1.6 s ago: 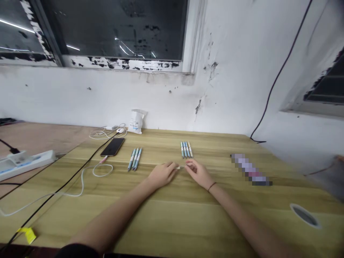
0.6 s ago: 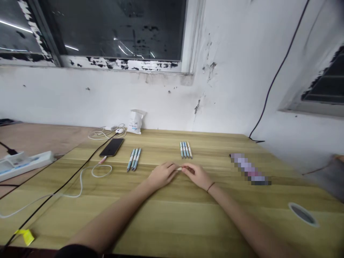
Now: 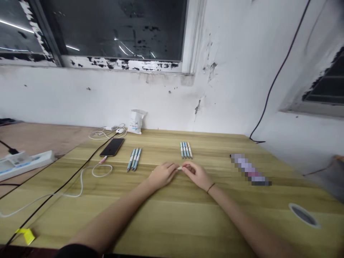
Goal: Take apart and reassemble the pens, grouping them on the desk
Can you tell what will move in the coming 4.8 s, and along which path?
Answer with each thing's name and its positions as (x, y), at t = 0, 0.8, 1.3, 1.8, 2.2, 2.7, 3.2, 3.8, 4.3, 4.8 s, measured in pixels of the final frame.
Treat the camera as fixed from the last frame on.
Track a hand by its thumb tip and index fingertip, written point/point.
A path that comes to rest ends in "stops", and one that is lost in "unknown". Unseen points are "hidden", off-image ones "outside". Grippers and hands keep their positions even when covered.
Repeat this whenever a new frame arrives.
right hand: (183, 169)/(182, 168) (182, 170)/(182, 169) (182, 171)/(183, 170) (183, 171)/(183, 171) (183, 169)/(182, 172) (183, 169)/(183, 174) (183, 169)/(183, 173) (183, 170)/(183, 173) (183, 169)/(185, 175) (183, 171)/(182, 172)

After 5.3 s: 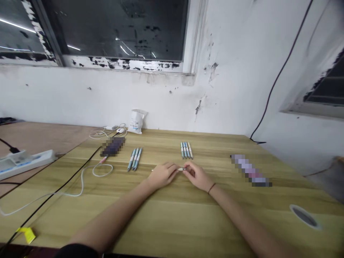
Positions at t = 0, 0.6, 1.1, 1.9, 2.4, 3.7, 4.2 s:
cream pen: (169, 170) (169, 169) (169, 169) (170, 169) (175, 165) (193, 151) (193, 150)
blue and white pen: (138, 160) (138, 160) (138, 160) (138, 160) (138, 160) hidden (163, 155)
left hand: (178, 172)/(180, 169) (178, 172)/(181, 168) (178, 172)/(181, 169) (178, 172)/(180, 169) (175, 169)/(177, 163) (144, 153)/(143, 154) (161, 150)/(158, 139)
right hand: (184, 171)/(183, 170) (183, 171)/(183, 171) (184, 171)/(184, 170) (185, 170)/(185, 173) (188, 166)/(186, 168) (195, 157)/(197, 161) (185, 165)/(183, 163)

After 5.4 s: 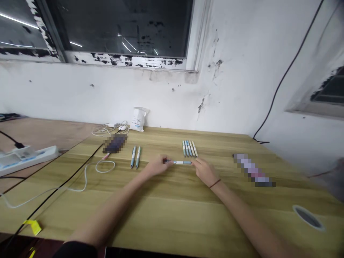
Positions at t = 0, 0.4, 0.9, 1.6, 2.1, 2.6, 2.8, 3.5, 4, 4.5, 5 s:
blue and white pen: (178, 163) (173, 165) (174, 165) (171, 168) (171, 169) (169, 169) (169, 169) (169, 168) (170, 167) stops
left hand: (173, 162)/(171, 165) (174, 167)/(177, 165) (175, 166)/(175, 167) (179, 170)/(180, 168) (180, 170)/(181, 166) (177, 168)/(180, 165) (178, 168)/(181, 164) (179, 167)/(180, 164) (175, 166)/(180, 163) (178, 167)/(180, 164) (177, 168)/(182, 165)
right hand: (195, 164)/(191, 166) (188, 167)/(184, 167) (190, 166)/(187, 169) (183, 169)/(183, 169) (184, 167)/(183, 164) (185, 167)/(183, 166) (185, 166)/(184, 164) (185, 165)/(184, 164) (189, 162)/(189, 160) (188, 163)/(186, 161) (186, 165)/(184, 163)

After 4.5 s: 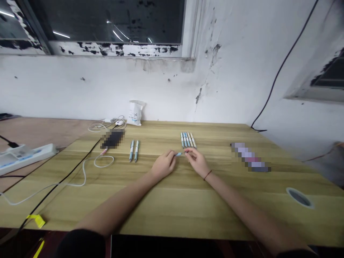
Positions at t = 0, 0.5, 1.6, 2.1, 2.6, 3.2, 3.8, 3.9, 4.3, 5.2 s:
blue and white pen: (168, 158) (169, 158) (170, 157) (170, 158) (171, 158) (180, 150) (190, 136) (200, 135) (197, 141) (196, 140)
green and white pen: (137, 151) (137, 151) (137, 151) (137, 151) (137, 151) (137, 151) (137, 151) (139, 151) (149, 150) (172, 147)
left hand: (175, 158)/(178, 156) (175, 159)/(179, 156) (174, 159)/(180, 156) (175, 160)/(180, 157) (176, 161)/(181, 158) (170, 151)/(171, 153) (160, 144)/(159, 139) (151, 141)/(150, 136) (143, 144)/(139, 146) (169, 145)/(168, 141)
right hand: (185, 154)/(184, 152) (184, 156)/(181, 155) (185, 157)/(185, 160) (185, 158)/(184, 157) (185, 157)/(186, 161) (195, 150)/(193, 150) (204, 144)/(201, 146) (209, 143)/(208, 145) (199, 146)/(201, 151) (182, 157)/(180, 162)

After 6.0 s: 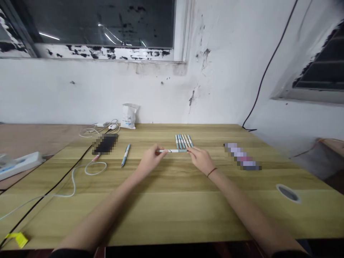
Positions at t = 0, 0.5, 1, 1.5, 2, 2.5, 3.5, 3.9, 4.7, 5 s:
green and white pen: (173, 150) (164, 158) (164, 161) (164, 162) (164, 161) (164, 160) (165, 160) stops
left hand: (167, 151)/(165, 150) (169, 162)/(175, 157) (173, 164)/(175, 159) (171, 161)/(175, 157) (172, 162)/(176, 157) (171, 161)/(172, 156) (171, 161)/(174, 157) stops
right hand: (190, 153)/(185, 152) (179, 158)/(177, 161) (178, 161)/(176, 157) (180, 158)/(177, 156) (182, 156)/(178, 155) (182, 156)/(179, 153) (180, 158)/(178, 156) (179, 159)/(178, 158) (179, 158)/(179, 160) (181, 159)/(180, 162)

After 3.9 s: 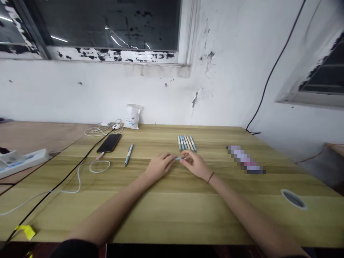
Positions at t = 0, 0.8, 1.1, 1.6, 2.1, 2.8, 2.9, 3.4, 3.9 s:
green and white pen: (168, 160) (168, 160) (168, 159) (173, 156) (202, 144) (196, 143) stops
blue and white pen: (129, 155) (129, 155) (129, 155) (129, 155) (129, 155) (137, 156) (144, 155) (172, 154) (176, 155)
left hand: (174, 162)/(177, 157) (173, 161)/(177, 156) (174, 161)/(177, 157) (167, 156)/(166, 157) (164, 158)/(164, 152) (142, 146)/(142, 145) (146, 144)/(146, 140) (164, 151)/(162, 148) (167, 153)/(167, 156)
right hand: (181, 160)/(181, 159) (182, 159)/(181, 161) (183, 160)/(182, 163) (187, 158)/(187, 162) (206, 147)/(206, 153) (194, 152)/(194, 152) (189, 154)/(189, 156) (180, 161)/(179, 165) (190, 157)/(187, 160)

